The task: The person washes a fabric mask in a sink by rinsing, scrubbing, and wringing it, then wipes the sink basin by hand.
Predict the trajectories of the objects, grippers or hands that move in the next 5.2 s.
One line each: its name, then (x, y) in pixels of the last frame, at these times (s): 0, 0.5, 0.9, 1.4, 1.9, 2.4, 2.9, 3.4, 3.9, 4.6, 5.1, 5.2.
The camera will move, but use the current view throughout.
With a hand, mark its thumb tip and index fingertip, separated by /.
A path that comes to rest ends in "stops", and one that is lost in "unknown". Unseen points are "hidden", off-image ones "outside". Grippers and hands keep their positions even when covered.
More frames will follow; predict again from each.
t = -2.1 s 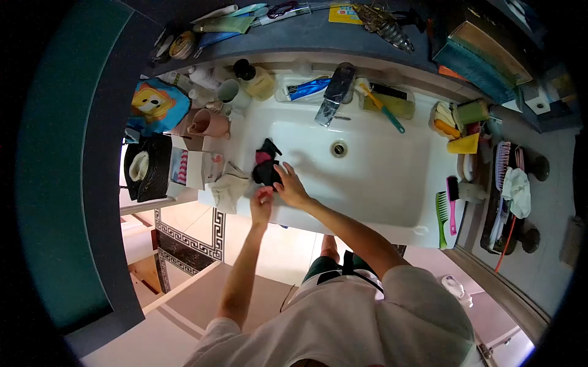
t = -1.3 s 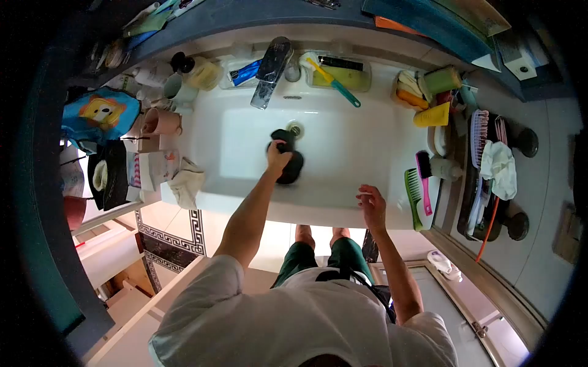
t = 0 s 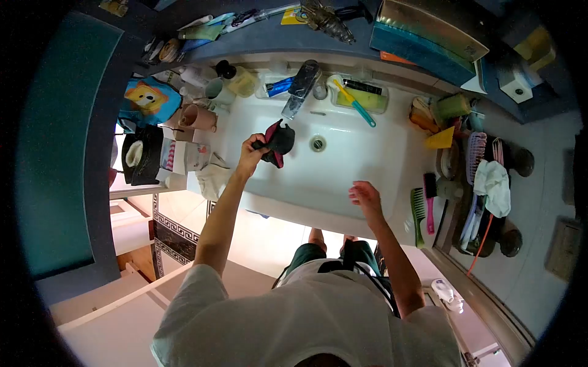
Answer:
pink and dark gray cloth: (277, 143) (312, 174) (296, 145) (303, 147) (303, 126) (302, 127) (299, 135) (307, 157) (300, 156) (291, 194) (355, 213) (362, 218)
left hand: (269, 150)/(264, 145) (314, 194)/(305, 178) (288, 142)/(281, 133) (311, 137)/(307, 128) (306, 104)/(301, 112) (299, 109)/(297, 113) (291, 112)/(299, 116) (277, 149)/(287, 149) (213, 149)/(224, 149) (290, 182)/(298, 175) (305, 213)/(306, 202) (319, 228)/(322, 216)
right hand: (357, 188)/(355, 183) (318, 153)/(313, 156) (322, 133)/(324, 121) (293, 163)/(291, 154) (288, 150)/(297, 130) (289, 145)/(305, 124) (298, 149)/(303, 120) (339, 135)/(341, 134) (391, 139)/(382, 135) (308, 193)/(307, 171) (396, 213)/(406, 204) (400, 232)/(408, 220)

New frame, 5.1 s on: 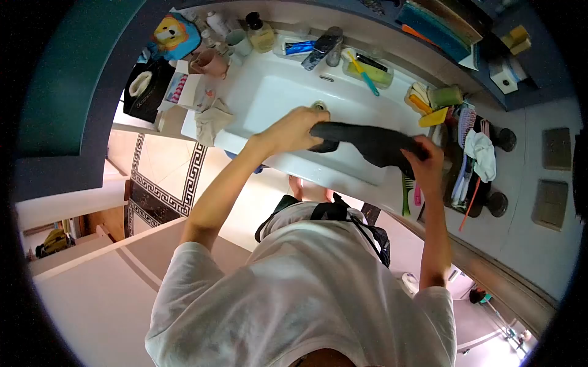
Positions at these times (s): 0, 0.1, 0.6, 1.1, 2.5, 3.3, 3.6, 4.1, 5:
pink and dark gray cloth: (367, 143) (371, 153) (360, 179) (349, 176) (246, 143) (227, 128) (231, 118) (240, 95) (272, 68)
crumpled off-white cloth: (212, 122) (212, 122) (212, 122) (212, 122) (198, 124) stops
left hand: (321, 138)/(325, 127) (332, 155)/(336, 143) (329, 203)/(333, 195) (354, 202)/(369, 183) (190, 120)/(191, 119) (236, 123)/(228, 108) (234, 102)/(234, 90) (240, 83)/(241, 72) (268, 61)/(267, 57)
right hand: (402, 150)/(411, 143) (403, 174)/(410, 165) (380, 207)/(383, 196) (374, 203)/(370, 183) (266, 174)/(259, 155) (252, 160)/(243, 146) (264, 164)/(256, 149) (267, 166)/(259, 151) (290, 172)/(285, 156)

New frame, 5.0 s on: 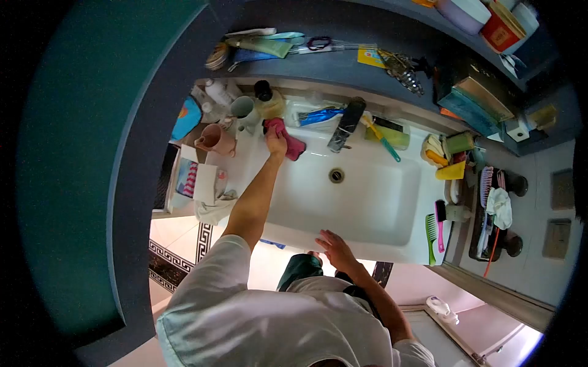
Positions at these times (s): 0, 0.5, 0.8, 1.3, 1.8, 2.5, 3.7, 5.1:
pink and dark gray cloth: (284, 139) (322, 158) (355, 159) (400, 213) (413, 153) (408, 156) (420, 181) (423, 182)
left hand: (278, 132)/(276, 126) (334, 152)/(332, 143) (368, 160)/(368, 151) (401, 202)/(406, 196) (352, 238)/(354, 229) (337, 269)/(337, 266) (294, 292)/(298, 289) (304, 289)/(307, 286)
right hand: (324, 252)/(318, 239) (337, 250)/(330, 238) (364, 250)/(359, 238) (399, 209)/(406, 195) (421, 147)/(430, 137) (410, 153)/(410, 138) (410, 189)/(416, 170) (426, 187)/(428, 169)

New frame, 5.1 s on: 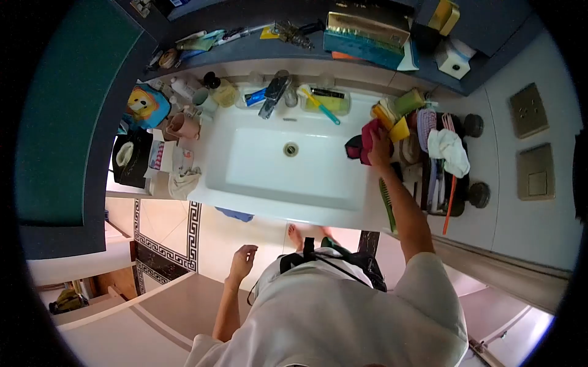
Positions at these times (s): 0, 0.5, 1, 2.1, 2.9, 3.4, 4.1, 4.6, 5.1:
pink and dark gray cloth: (368, 143) (361, 186) (314, 215) (302, 214) (383, 208) (325, 177) (371, 174) (362, 169) (338, 179)
green wide-tooth comb: (386, 200) (390, 207) (383, 215) (391, 180) (392, 178) (392, 178) hidden hidden hidden
pink hairbrush with black bristles: hidden (393, 203) (390, 207) (396, 175) stops
left hand: (253, 251)/(256, 248) (255, 250)/(259, 246) (314, 221)/(315, 199) (298, 218)/(291, 204) (299, 233)/(302, 223) (294, 236)/(295, 227) (267, 250)/(267, 243) (266, 248)/(265, 241) (274, 249)/(274, 242)
right hand: (373, 148)/(372, 129) (364, 197)/(358, 180) (322, 223)/(320, 204) (385, 196)/(390, 181) (377, 214)/(398, 198) (331, 180)/(336, 159) (367, 175)/(385, 157) (366, 165)/(371, 145) (343, 179)/(343, 163)

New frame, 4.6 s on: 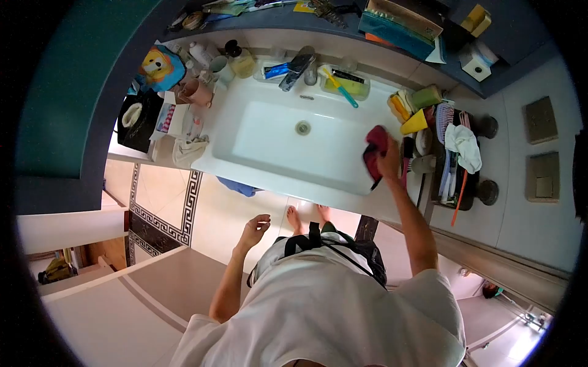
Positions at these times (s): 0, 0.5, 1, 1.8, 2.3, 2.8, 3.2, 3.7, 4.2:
pink and dark gray cloth: (376, 154) (350, 161) (385, 168) (285, 177) (299, 145) (301, 134) (316, 126) (301, 130) (266, 141)
left hand: (269, 224)/(269, 216) (277, 226)/(278, 219) (274, 223)/(274, 215) (272, 201)/(269, 187) (254, 152)/(259, 149) (244, 147)/(243, 138) (282, 171)/(282, 159) (285, 155)/(274, 130) (251, 142)/(252, 129)
right hand: (380, 151)/(387, 132) (354, 162)/(356, 146) (390, 174)/(389, 152) (286, 179)/(285, 164) (330, 135)/(332, 139) (342, 116)/(339, 129) (320, 110)/(318, 113) (310, 125)/(311, 125) (312, 159)/(315, 151)

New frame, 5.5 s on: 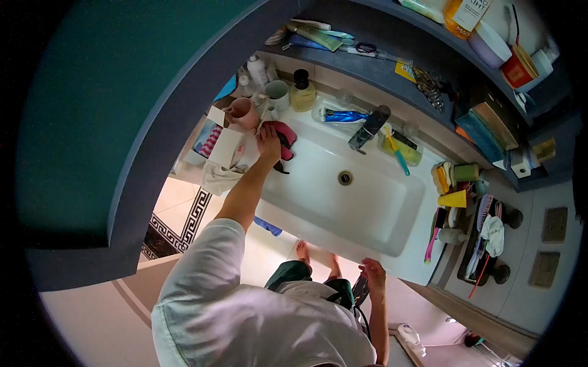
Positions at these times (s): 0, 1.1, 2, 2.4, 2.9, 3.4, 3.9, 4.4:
pink and dark gray cloth: (281, 142) (280, 145) (277, 205) (350, 240) (416, 234) (418, 225) (387, 224) (405, 232)
left hand: (274, 143)/(271, 124) (267, 145)/(266, 133) (283, 216)/(270, 216) (359, 253)/(345, 254) (406, 243)/(407, 240) (376, 256)/(379, 245) (342, 247)/(345, 236) (343, 239)/(358, 225)
right hand: (367, 264)/(365, 260) (356, 267)/(354, 263) (356, 267)/(354, 262) (384, 271)/(383, 265) (422, 253)/(427, 240) (412, 229)/(426, 221) (392, 225)/(397, 216) (410, 233)/(414, 225)

